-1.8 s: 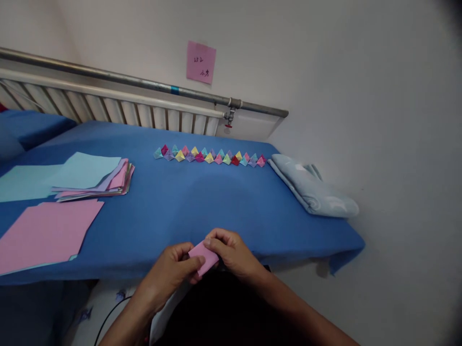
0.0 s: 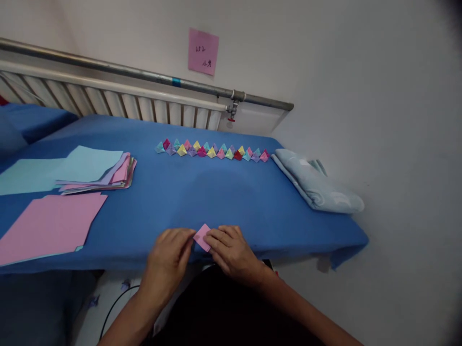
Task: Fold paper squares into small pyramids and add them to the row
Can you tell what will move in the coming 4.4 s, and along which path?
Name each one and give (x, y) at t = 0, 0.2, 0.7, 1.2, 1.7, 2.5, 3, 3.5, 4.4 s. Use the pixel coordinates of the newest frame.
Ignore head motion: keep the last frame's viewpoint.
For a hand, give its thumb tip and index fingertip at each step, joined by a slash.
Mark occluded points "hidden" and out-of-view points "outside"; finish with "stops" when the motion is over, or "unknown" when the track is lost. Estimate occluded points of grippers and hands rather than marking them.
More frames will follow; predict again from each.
left hand: (192, 242)/(198, 241) (192, 245)/(204, 239) (196, 245)/(203, 239) (197, 247)/(202, 239) (196, 243)/(201, 239) (199, 238)/(199, 240) (197, 232)/(195, 235) stops
right hand: (211, 251)/(202, 239) (212, 254)/(203, 240) (212, 248)/(207, 242) (211, 247)/(206, 243) (208, 243)/(206, 243) (214, 238)/(211, 240) (213, 233)/(213, 239) (214, 232)/(212, 236) (214, 234)/(219, 236)

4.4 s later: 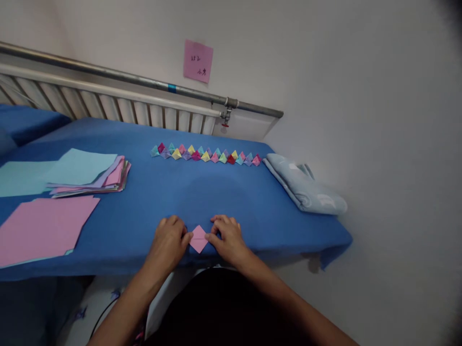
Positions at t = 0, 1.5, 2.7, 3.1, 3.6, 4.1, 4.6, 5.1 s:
small folded pink paper: (199, 239) (197, 240) (191, 239) (201, 226) (204, 230) (204, 240) (205, 240) (203, 236)
left hand: (189, 231)/(185, 236) (184, 233)/(182, 235) (191, 233)/(193, 232) (200, 221)/(190, 223) (200, 229)/(199, 233) (195, 246)/(204, 242) (194, 246)/(202, 242) (196, 239)/(197, 241)
right hand: (208, 235)/(212, 237) (198, 234)/(205, 230) (219, 225)/(221, 225) (203, 234)/(204, 227) (209, 230)/(204, 233) (211, 249)/(203, 242) (212, 246)/(206, 244) (212, 238)/(211, 241)

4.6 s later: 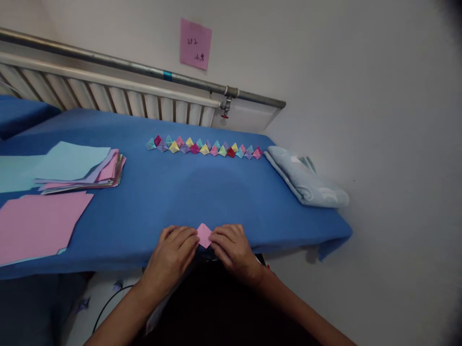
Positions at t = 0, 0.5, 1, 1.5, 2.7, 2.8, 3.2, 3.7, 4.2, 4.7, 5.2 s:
left hand: (194, 242)/(202, 238) (195, 234)/(196, 237) (195, 229)/(193, 234) (195, 229)/(193, 233) (193, 241)/(209, 235) (192, 241)/(208, 235) (193, 240)/(208, 235) (195, 241)/(210, 234) (187, 252)/(203, 237) (187, 252)/(198, 237) (195, 243)/(198, 235)
right hand: (212, 242)/(206, 239) (212, 232)/(211, 236) (211, 230)/(214, 236) (212, 230)/(216, 235) (211, 230)/(217, 235) (212, 229)/(216, 234) (214, 231)/(215, 233) (217, 230)/(214, 231) (217, 253)/(206, 236) (220, 252)/(206, 235) (206, 235)/(203, 232)

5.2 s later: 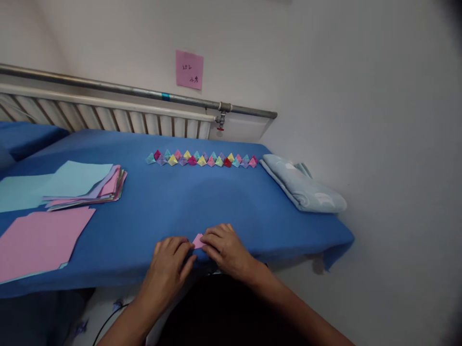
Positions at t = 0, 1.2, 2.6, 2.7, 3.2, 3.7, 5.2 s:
small folded pink paper: (199, 241) (193, 238) (193, 237) (193, 237) (192, 236) (193, 232) (202, 224)
left hand: (191, 254)/(195, 246) (185, 241)/(193, 234) (193, 238)/(196, 231) (194, 238)/(196, 231) (194, 236)/(195, 229) (193, 231)/(192, 221) (196, 227)/(202, 228)
right hand: (203, 245)/(199, 242) (199, 243)/(197, 242) (199, 240)/(193, 238) (199, 240)/(194, 237) (199, 237)/(195, 236) (200, 231)/(199, 236) (206, 227)/(202, 228)

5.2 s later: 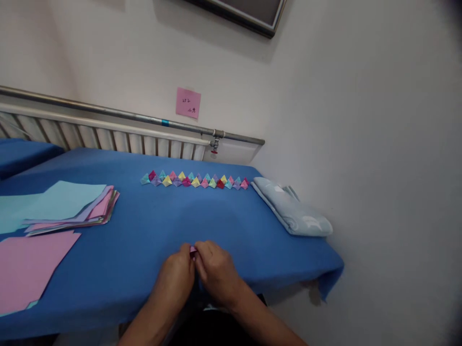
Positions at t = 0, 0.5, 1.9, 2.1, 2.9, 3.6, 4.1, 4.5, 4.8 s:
small folded pink paper: (193, 250) (193, 250) (193, 265) (191, 264) (197, 275) (196, 280) (195, 280) (194, 281) (192, 276)
left hand: (187, 254)/(193, 254) (191, 255)/(190, 243) (192, 263)/(193, 258) (195, 268)/(191, 257) (199, 277)/(197, 278) (200, 274)/(195, 284) (201, 284)/(194, 297) (201, 281)/(193, 296) (193, 273)/(189, 288)
right hand: (198, 254)/(193, 255) (197, 248)/(193, 249) (203, 265)/(191, 267) (204, 273)/(189, 272) (199, 268)/(198, 274) (197, 268)/(198, 276) (197, 267)/(199, 277) (194, 269)/(196, 279) (197, 272)/(196, 276)

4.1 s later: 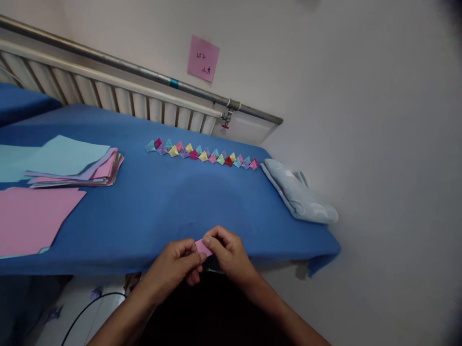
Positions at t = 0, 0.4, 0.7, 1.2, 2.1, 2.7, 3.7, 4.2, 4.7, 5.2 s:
left hand: (210, 252)/(201, 263) (210, 250)/(200, 262) (202, 242)/(197, 255) (204, 242)/(201, 248) (193, 239)/(205, 236) (195, 245)/(204, 241) (199, 246)/(206, 244) (200, 244)/(205, 244) (201, 239)/(200, 244) (201, 238)/(198, 242)
right hand: (206, 237)/(206, 246) (202, 239)/(203, 247) (206, 241)/(204, 245) (207, 242)/(213, 255) (204, 238)/(206, 232) (212, 251)/(203, 248) (212, 248)/(204, 243) (210, 243)/(207, 247) (215, 243)/(212, 244) (211, 239)/(211, 246)

